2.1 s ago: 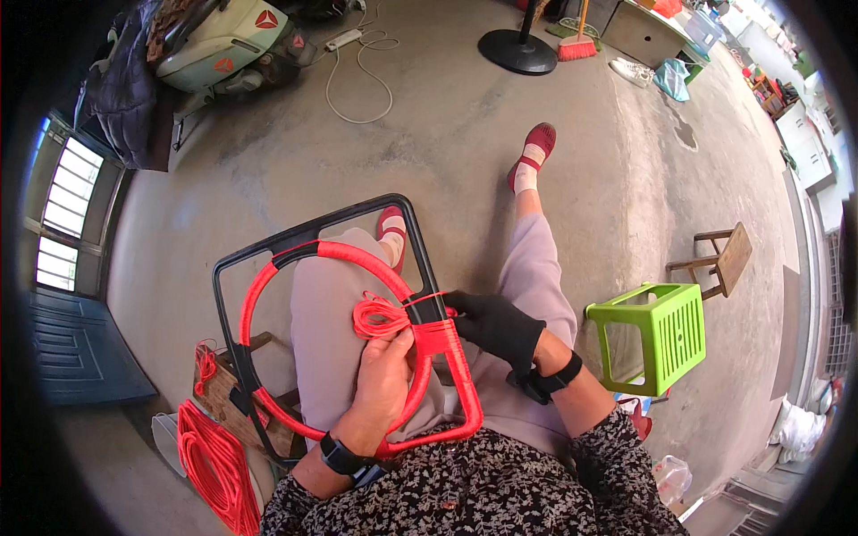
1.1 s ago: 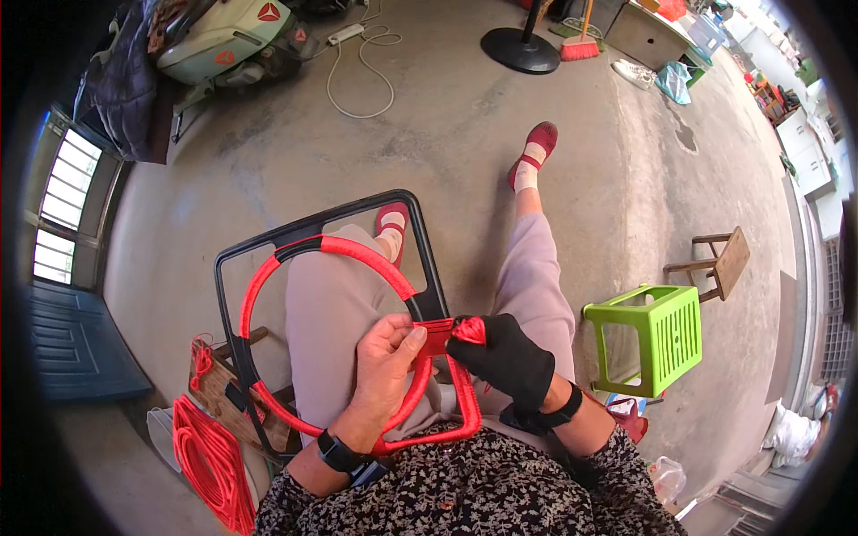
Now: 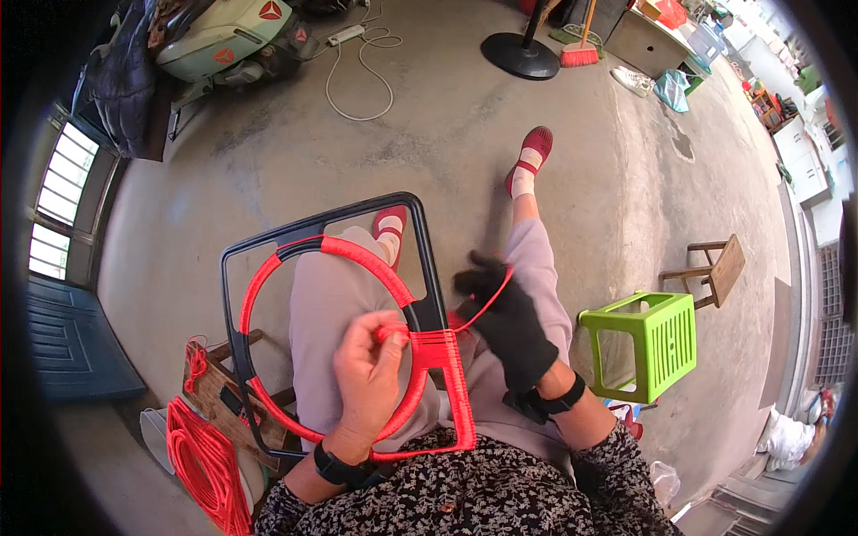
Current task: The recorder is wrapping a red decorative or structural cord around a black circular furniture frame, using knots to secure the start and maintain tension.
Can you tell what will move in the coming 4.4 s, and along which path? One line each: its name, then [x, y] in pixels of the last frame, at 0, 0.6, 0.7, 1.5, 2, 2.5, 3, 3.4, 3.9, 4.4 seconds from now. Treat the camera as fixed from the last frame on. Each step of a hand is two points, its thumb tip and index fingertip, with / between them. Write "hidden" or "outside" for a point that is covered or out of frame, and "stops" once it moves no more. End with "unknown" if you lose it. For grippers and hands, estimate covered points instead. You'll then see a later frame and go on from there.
small bundle of red cord: [391, 334] [547, 304] [570, 296] [492, 326] [496, 313] [388, 267] [378, 294] [595, 320] [498, 316] [599, 315]
left hand: [402, 337]/[404, 325] [410, 332]/[423, 333] [412, 332]/[426, 334] [397, 322]/[407, 324] [400, 329]/[403, 334] [383, 322]/[392, 309] [413, 327]/[421, 310] [407, 325]/[415, 313] [409, 329]/[410, 326] [405, 326]/[407, 329]
right hand: [453, 319]/[464, 267] [557, 305]/[558, 296] [570, 301]/[571, 291] [486, 313]/[470, 316] [499, 285]/[492, 298] [420, 332]/[401, 312] [440, 338]/[435, 335] [638, 278]/[620, 266] [477, 312]/[467, 295] [614, 275]/[609, 274]

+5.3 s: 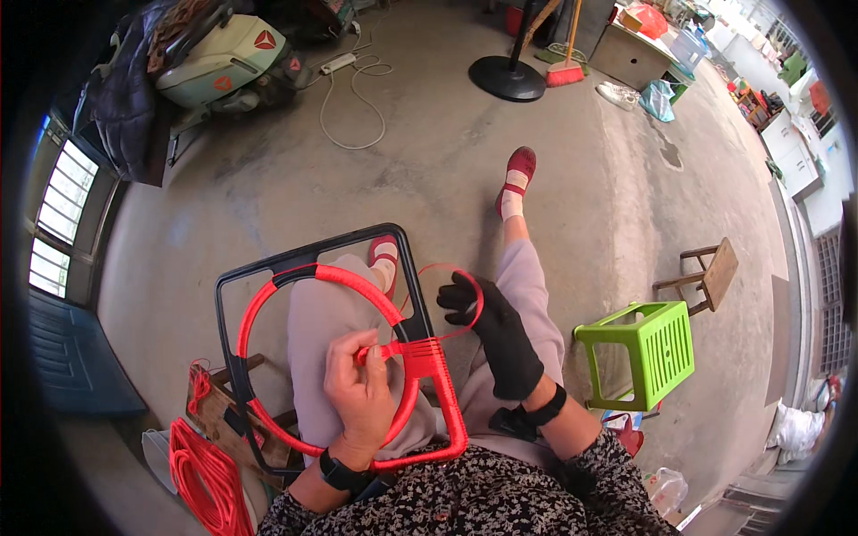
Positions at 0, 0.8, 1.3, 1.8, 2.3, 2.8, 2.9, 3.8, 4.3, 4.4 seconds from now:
small bundle of red cord: [375, 354] [469, 332] [459, 331] [539, 337] [472, 364] [480, 339] [475, 344] [538, 334] [387, 308] [391, 309]
left hand: [375, 349]/[373, 337] [401, 343]/[405, 340] [408, 345]/[417, 345] [394, 338]/[404, 343] [401, 339]/[409, 344] [406, 343]/[414, 348] [406, 342]/[414, 347] [402, 345]/[417, 349] [394, 346]/[398, 331] [401, 347]/[405, 338]
right hand: [459, 313]/[458, 276] [486, 328]/[489, 306] [475, 313]/[468, 293] [544, 324]/[539, 309] [457, 347]/[448, 351] [462, 308]/[463, 324] [449, 326]/[455, 340] [518, 310]/[509, 316] [467, 322]/[462, 308] [469, 311]/[456, 318]

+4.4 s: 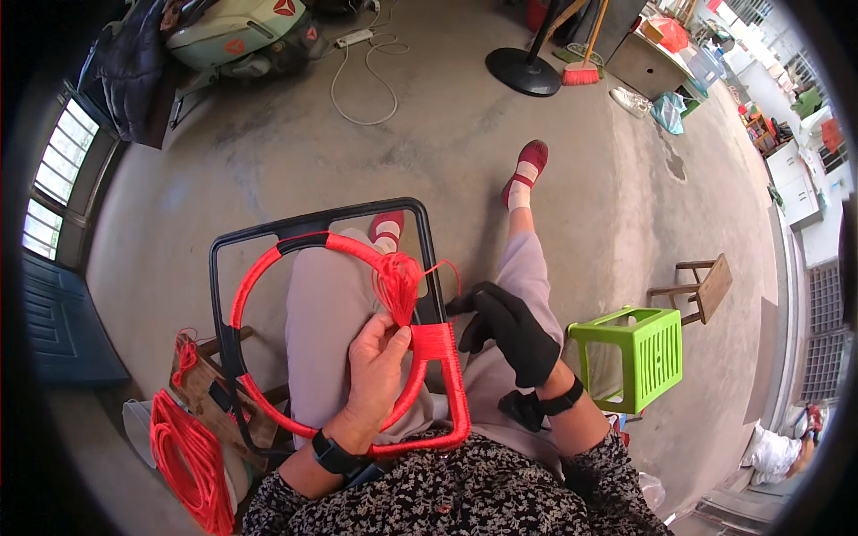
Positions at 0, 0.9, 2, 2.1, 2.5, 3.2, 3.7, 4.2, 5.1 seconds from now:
small bundle of red cord: [398, 288] [496, 296] [520, 317] [553, 306] [595, 317] [417, 329] [574, 313] [489, 347] [485, 278]
left hand: [406, 329]/[410, 319] [408, 324]/[416, 311] [423, 333]/[423, 328] [419, 338]/[421, 330] [412, 332]/[423, 331] [405, 345]/[404, 324] [407, 320]/[414, 323] [402, 318]/[411, 322] [403, 319]/[407, 307]
right hand: [481, 296]/[465, 303] [521, 287]/[506, 279] [518, 318]/[521, 276] [559, 299]/[562, 270] [609, 307]/[593, 291] [426, 336]/[421, 305] [586, 298]/[585, 294] [473, 331]/[462, 338] [494, 287]/[494, 261]

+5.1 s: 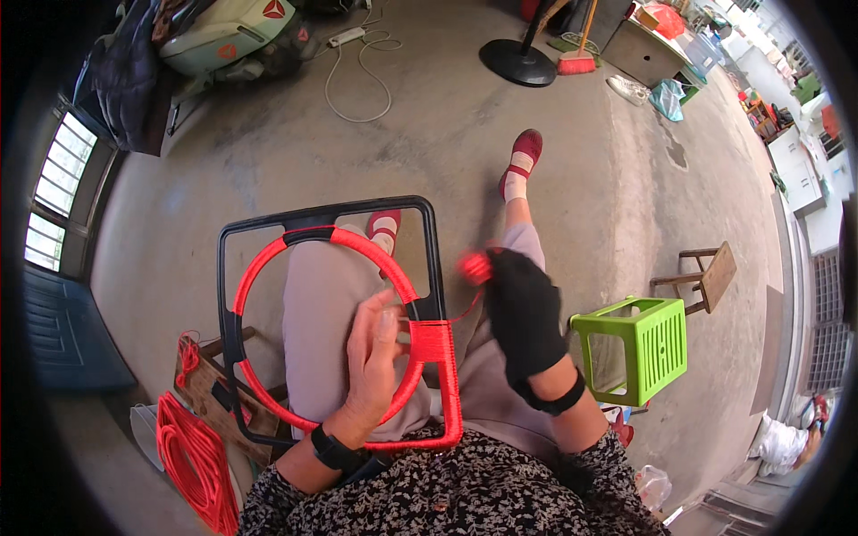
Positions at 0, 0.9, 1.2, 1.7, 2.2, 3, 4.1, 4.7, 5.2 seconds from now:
small bundle of red cord: [476, 269] [391, 290] [380, 296] [369, 305] [505, 296] [493, 337] [454, 340] [498, 306] [474, 335]
left hand: [395, 313]/[400, 301] [400, 325]/[406, 311] [393, 327]/[399, 297] [398, 321]/[402, 309] [402, 316]/[410, 301] [415, 324]/[413, 322] [407, 330]/[411, 323] [396, 318]/[400, 314] [400, 312]/[404, 314]
right hand: [486, 278]/[484, 253] [456, 308]/[447, 310] [452, 298]/[450, 292] [455, 308]/[446, 296] [543, 282]/[524, 268] [464, 358]/[453, 320] [436, 318]/[436, 285] [521, 296]/[523, 283] [460, 315]/[449, 326]

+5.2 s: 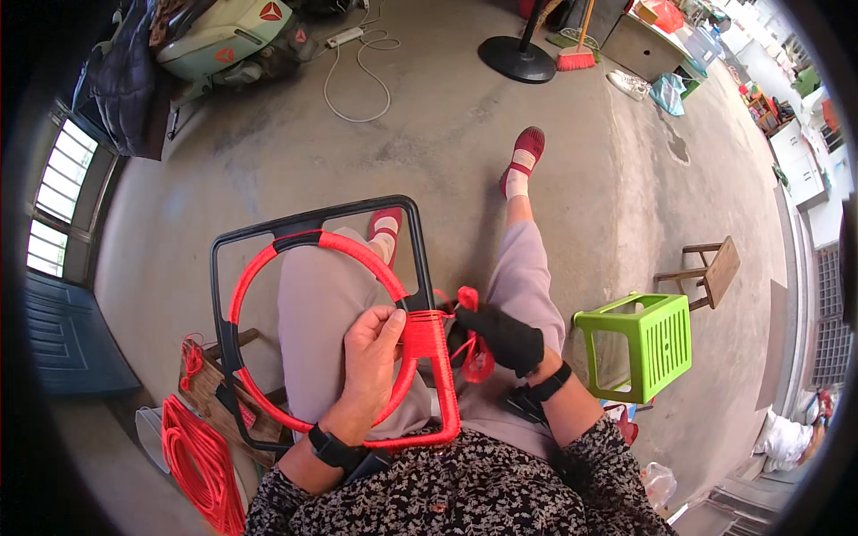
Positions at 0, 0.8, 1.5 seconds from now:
small bundle of red cord: [473, 335] [514, 311] [378, 279]
left hand: [398, 313]/[402, 315] [425, 333]/[443, 332] [381, 319]/[380, 301]
right hand: [459, 316]/[448, 326] [529, 273]/[524, 284] [442, 301]/[444, 287]

